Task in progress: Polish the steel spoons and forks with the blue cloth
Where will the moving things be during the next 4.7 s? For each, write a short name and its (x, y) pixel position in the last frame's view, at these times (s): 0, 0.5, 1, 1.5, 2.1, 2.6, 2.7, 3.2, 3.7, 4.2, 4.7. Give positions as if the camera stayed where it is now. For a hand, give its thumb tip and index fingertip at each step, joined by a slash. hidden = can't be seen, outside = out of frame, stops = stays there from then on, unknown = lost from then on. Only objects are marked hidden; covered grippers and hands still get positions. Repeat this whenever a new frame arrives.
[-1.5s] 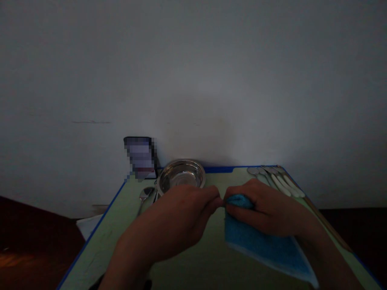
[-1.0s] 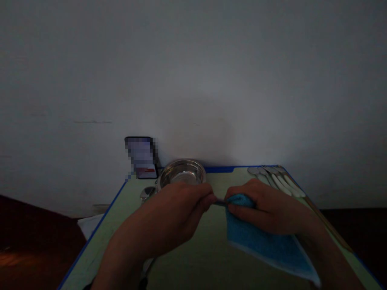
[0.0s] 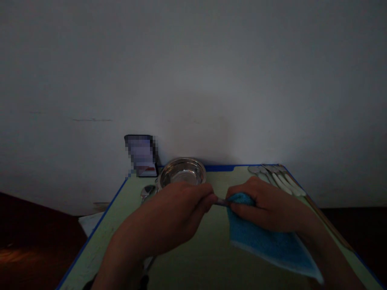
blue cloth: (267, 238) (266, 237) (267, 237) (268, 238) (257, 237) (253, 232) (252, 232) (248, 235) (250, 238) (260, 241) (261, 241)
right hand: (232, 207)/(230, 213) (232, 206)/(230, 213) (232, 205)/(232, 213) (233, 206)/(233, 215) (229, 216)/(225, 210) (236, 217)/(233, 214) (236, 215)/(233, 213) (230, 218)/(235, 219) (226, 212)/(229, 217) stops

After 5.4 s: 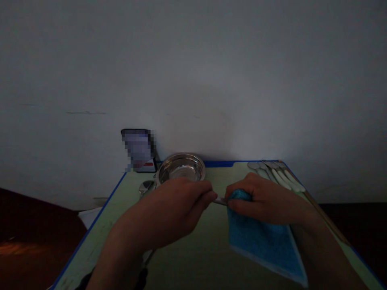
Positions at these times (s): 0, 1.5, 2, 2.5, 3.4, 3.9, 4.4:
blue cloth: (262, 235) (256, 199) (256, 206) (252, 203) (250, 191) (248, 189) (245, 219)
steel spoon: (223, 201) (218, 182) (215, 189) (215, 187) (215, 180) (215, 180) (216, 195)
left hand: (214, 197)/(203, 209) (184, 179)/(180, 188) (202, 188)/(190, 200) (205, 186)/(194, 196) (198, 180)/(188, 192) (203, 182)/(192, 192) (212, 193)/(201, 203)
right hand: (228, 204)/(229, 211) (255, 188)/(249, 184) (246, 189)/(248, 186) (241, 191)/(243, 187) (244, 180)/(245, 179) (243, 181)/(245, 180) (231, 205)/(235, 203)

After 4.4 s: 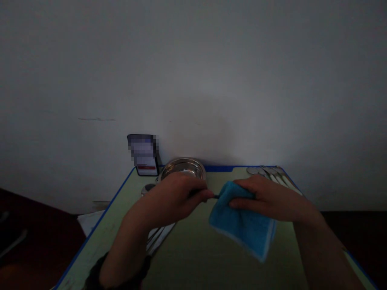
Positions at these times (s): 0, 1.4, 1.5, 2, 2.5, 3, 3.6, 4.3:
blue cloth: (244, 220) (263, 170) (256, 169) (237, 177) (234, 173) (264, 188) (272, 237) (262, 214)
steel spoon: (216, 197) (229, 184) (227, 181) (220, 183) (217, 178) (221, 185) (237, 208) (228, 196)
left hand: (213, 194)/(202, 204) (211, 197)/(206, 197) (210, 196)/(208, 193) (209, 193)/(207, 193) (213, 187)/(209, 185) (196, 193)/(193, 209) (232, 204)/(214, 221) (214, 188)/(200, 209)
right hand: (230, 206)/(234, 205) (267, 175)/(249, 153) (261, 174)/(242, 153) (239, 179)/(222, 161) (240, 177)/(220, 165) (263, 179)/(257, 178) (250, 221)/(250, 219) (248, 203)/(248, 203)

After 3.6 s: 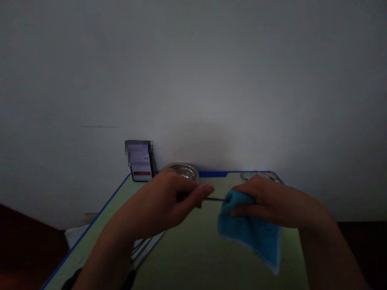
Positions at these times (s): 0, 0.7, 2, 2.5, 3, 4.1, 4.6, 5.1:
blue cloth: (251, 228) (243, 208) (247, 229) (239, 227) (248, 213) (252, 186) (244, 201) (233, 171)
steel spoon: (217, 199) (212, 191) (210, 200) (213, 197) (212, 190) (212, 181) (208, 188) (208, 166)
left hand: (210, 193)/(197, 213) (198, 183)/(185, 204) (203, 158)/(219, 178) (221, 182)/(213, 198) (197, 184)/(190, 201) (196, 189)/(194, 201) (199, 189)/(188, 200) (193, 173)/(182, 188)
right hand: (231, 213)/(232, 213) (230, 197)/(232, 199) (226, 210)/(228, 213) (215, 205)/(211, 204) (233, 200)/(232, 200) (245, 173)/(247, 173) (230, 187)/(238, 185) (235, 162)/(232, 154)

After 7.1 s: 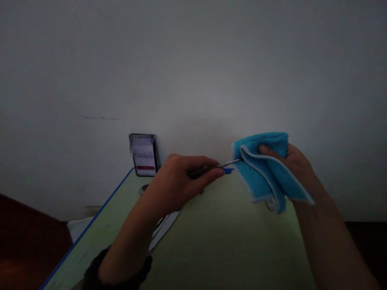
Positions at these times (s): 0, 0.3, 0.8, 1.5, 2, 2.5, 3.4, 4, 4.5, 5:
blue cloth: hidden (260, 190) (269, 220) (270, 211) (254, 162) (241, 168) (253, 209) (256, 209) (252, 206) (254, 211)
steel spoon: (229, 163) (227, 172) (228, 188) (230, 186) (238, 166) (233, 166) (212, 174) (215, 173) (219, 173) (229, 183)
left hand: (220, 174)/(222, 173) (215, 180)/(216, 179) (211, 186)/(206, 194) (222, 177)/(216, 186) (237, 176)/(230, 185) (224, 202)/(218, 220) (190, 146)/(189, 161) (186, 143)/(189, 159) (191, 145)/(193, 158) (221, 177)/(223, 178)

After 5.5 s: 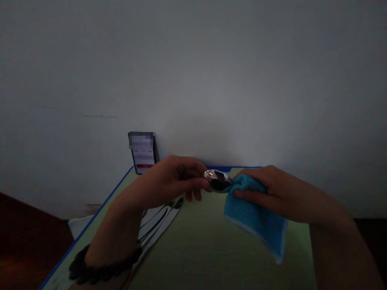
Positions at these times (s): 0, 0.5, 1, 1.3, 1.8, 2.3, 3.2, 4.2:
blue cloth: (256, 213) (242, 200) (256, 200) (249, 204) (245, 206) (249, 204) (260, 199) (256, 208)
steel spoon: (230, 184) (225, 177) (232, 177) (231, 177) (224, 180) (230, 176) (227, 175) (224, 185)
left hand: (210, 186)/(212, 186) (215, 179)/(220, 165) (223, 187)/(223, 171) (224, 180)/(214, 181) (226, 179)/(207, 195) (226, 177)/(212, 190) (201, 173)/(198, 178) (213, 184)/(212, 193)
right hand: (235, 195)/(236, 194) (231, 185)/(235, 189) (233, 189)/(232, 185) (230, 191)/(233, 187) (226, 186)/(229, 189) (231, 185)/(234, 187) (240, 180)/(242, 184) (236, 189)/(235, 186)

